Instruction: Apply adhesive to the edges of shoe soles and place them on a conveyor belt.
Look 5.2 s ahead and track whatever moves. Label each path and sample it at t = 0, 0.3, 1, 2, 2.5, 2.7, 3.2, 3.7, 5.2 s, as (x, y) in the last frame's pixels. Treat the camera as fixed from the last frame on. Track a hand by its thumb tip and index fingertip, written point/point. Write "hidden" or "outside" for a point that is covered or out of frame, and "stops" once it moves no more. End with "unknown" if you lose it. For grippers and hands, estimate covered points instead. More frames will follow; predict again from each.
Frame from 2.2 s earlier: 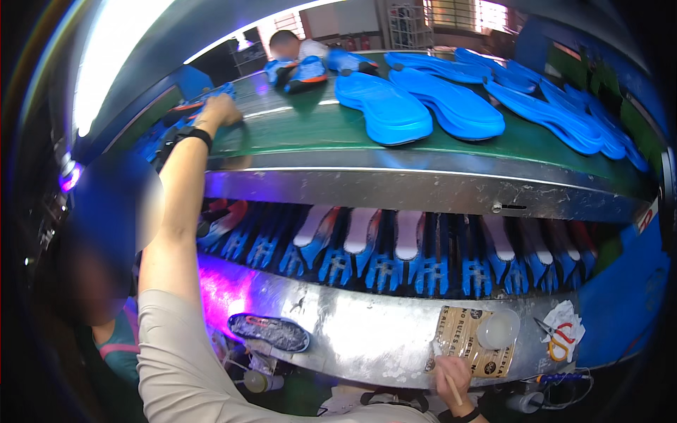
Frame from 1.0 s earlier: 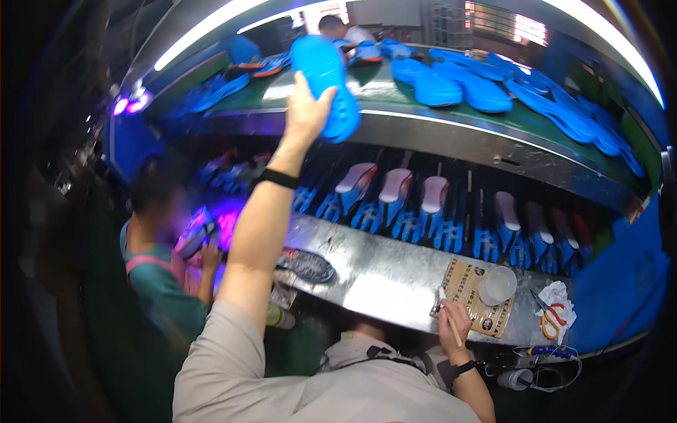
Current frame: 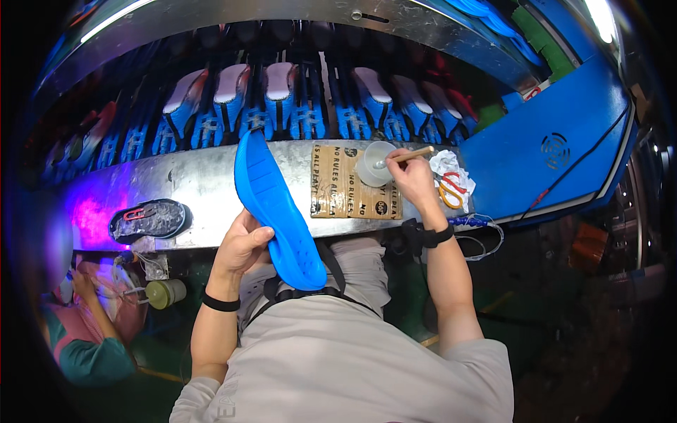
wooden-handled glue brush: (405, 157) (421, 156) (359, 174) (358, 206) (364, 223) (373, 224) (355, 196) (340, 207) (334, 210)
blue shoe sole: (277, 211) (275, 210) (283, 228) (266, 220) (255, 215) (251, 214) (227, 198) (187, 177) (228, 179)
left hand: (272, 231)/(276, 197) (266, 223)/(272, 195) (268, 239)/(287, 211) (257, 237)/(270, 205) (244, 224)/(258, 198) (235, 220)/(255, 199) (199, 209)/(238, 192) (143, 243)/(217, 198) (170, 255)/(257, 200)
right hand: (389, 161)/(392, 161) (399, 158)/(399, 157) (335, 176)/(331, 164) (330, 218)/(323, 209) (335, 238)/(327, 231) (346, 239)/(336, 231) (339, 196)/(336, 187) (328, 202)/(326, 192) (319, 203)/(318, 196)

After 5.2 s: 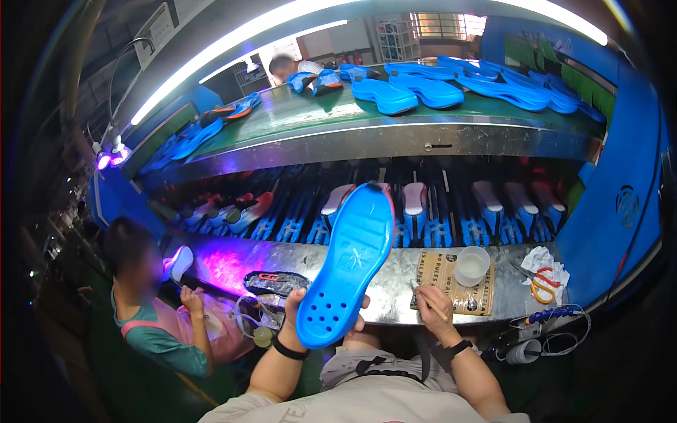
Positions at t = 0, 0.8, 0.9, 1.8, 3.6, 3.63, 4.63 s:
wooden-handled glue brush: (432, 304) (420, 296) (419, 297) (416, 298) (424, 308) (425, 308) (436, 302)
blue shoe sole: (348, 264) (321, 91) (328, 88) (291, 76) (304, 82) (304, 82) hidden
blue shoe sole: (243, 106) (243, 106) (243, 106) (243, 106) (247, 105) (247, 104) (315, 172)
left hand: (295, 286)/(360, 274) (313, 72)/(324, 82) (315, 70)/(328, 80) (285, 64)/(304, 66) (240, 118)/(238, 119) (241, 116)/(240, 117) (314, 203)/(309, 186)

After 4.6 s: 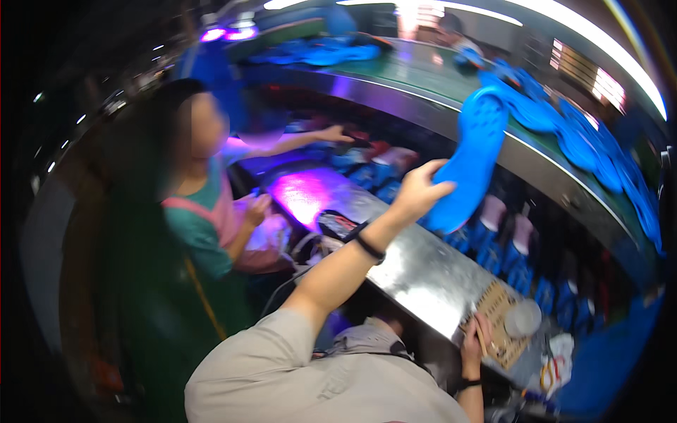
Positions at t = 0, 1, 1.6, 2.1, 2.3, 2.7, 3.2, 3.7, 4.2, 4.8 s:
wooden-handled glue brush: (479, 332) (549, 337) (516, 326) (503, 333) (498, 338) (492, 352) (503, 357) (514, 353) (503, 351) (491, 355)
blue shoe sole: (470, 161) (464, 294) (467, 298) (467, 299) (464, 294) (459, 282) (454, 272) (455, 285) (482, 62) (482, 62)
left hand: (452, 188)/(451, 167) (443, 317)/(458, 309) (445, 345)/(460, 312) (446, 344)/(461, 315) (446, 339)/(461, 310) (446, 334)/(461, 305) (447, 335)/(461, 298) (435, 305)/(462, 307) (468, 85)/(486, 92) (341, 65)/(328, 60)
right hand: (472, 323)/(476, 316) (538, 329)/(538, 329) (503, 317)/(506, 309) (490, 324)/(492, 318) (484, 330)/(486, 325) (476, 344)/(478, 339) (483, 350)/(485, 342) (504, 345)/(505, 337) (494, 345)/(496, 339) (481, 346)/(483, 340)

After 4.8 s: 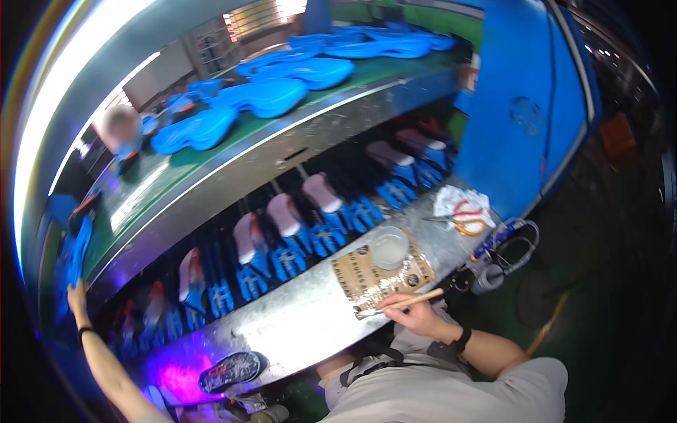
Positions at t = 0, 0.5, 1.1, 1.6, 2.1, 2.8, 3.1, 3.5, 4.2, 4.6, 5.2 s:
wooden-handled glue brush: (402, 304) (419, 245) (417, 238) (366, 298) (364, 310) (378, 338) (381, 350) (357, 322) (373, 300) (366, 306) (365, 309)
blue shoe sole: (79, 252) (79, 266) (313, 375) (314, 355) (313, 358) (300, 356) (296, 357) (301, 355) (283, 364) (267, 372) (271, 358)
left hand: (78, 275)/(71, 279) (70, 312)/(66, 317) (287, 380)/(317, 348) (313, 379)/(316, 344) (311, 381)/(317, 344) (299, 378)/(298, 343) (296, 378)/(293, 342) (313, 383)/(303, 342) (275, 379)/(304, 349) (263, 387)/(279, 362) (256, 372)/(281, 345)
right hand: (386, 313)/(380, 308) (399, 255)/(396, 251) (400, 244)/(399, 242) (349, 309)/(339, 303) (346, 323)/(339, 319) (360, 354)/(352, 351) (364, 365)/(356, 363) (337, 335)/(329, 330) (354, 304)/(346, 296) (354, 307)/(345, 298) (355, 311)/(348, 303)

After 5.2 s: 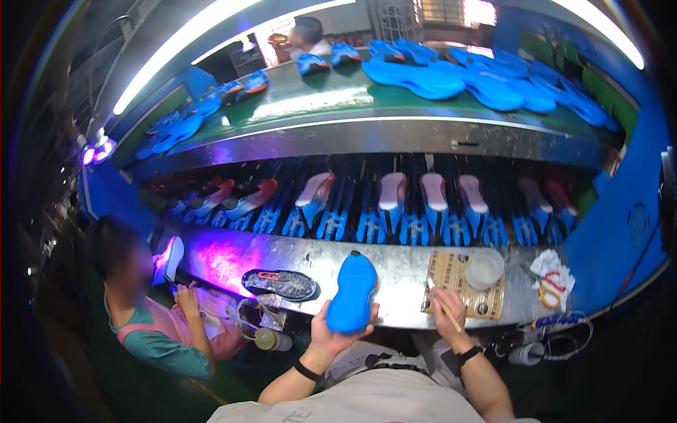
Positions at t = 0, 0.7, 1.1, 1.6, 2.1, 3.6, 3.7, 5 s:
wooden-handled glue brush: (444, 305) (440, 299) (445, 307) (445, 314) (443, 312) (513, 262) (514, 262) (442, 316)
blue shoe sole: (352, 293) (332, 87) (335, 87) (367, 82) stops
blue shoe sole: (254, 84) (254, 84) (254, 84) (257, 81) (263, 92) (372, 287) stops
left hand: (327, 297)/(364, 290) (346, 128)/(365, 119) (328, 112)/(311, 91) (254, 99)/(255, 91) (261, 111)/(261, 106) (364, 327)/(376, 296) (364, 327)/(376, 296) (363, 333)/(382, 295)
right hand: (436, 301)/(436, 291) (436, 300)/(436, 291) (436, 303)/(435, 293) (437, 309)/(436, 298) (434, 308)/(434, 296) (498, 263)/(499, 263) (498, 264)/(499, 264) (419, 317)/(417, 310)

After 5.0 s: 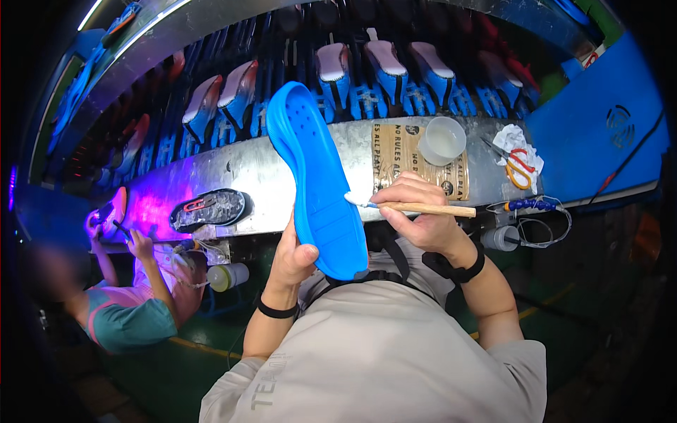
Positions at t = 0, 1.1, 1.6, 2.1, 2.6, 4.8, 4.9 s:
wooden-handled glue brush: (413, 206) (441, 206) (443, 190) (419, 202) (413, 212) (408, 173) (409, 183)
blue shoe sole: (317, 182) (298, 177) outside outside outside hidden hidden
blue shoe sole: hidden hidden (63, 95) (63, 95) (69, 81) (337, 208) (336, 209)
left hand: (316, 250)/(327, 190) (288, 244)/(321, 194) (100, 30)/outside (125, 26)/(110, 30) (106, 53)/(100, 53) (325, 234)/(338, 195) (323, 233)/(338, 195)
right hand: (383, 211)/(379, 203) (412, 207)/(406, 197) (426, 192)/(421, 182) (404, 201)/(402, 194) (397, 208)/(394, 202) (383, 174)/(378, 163) (385, 188)/(380, 178)

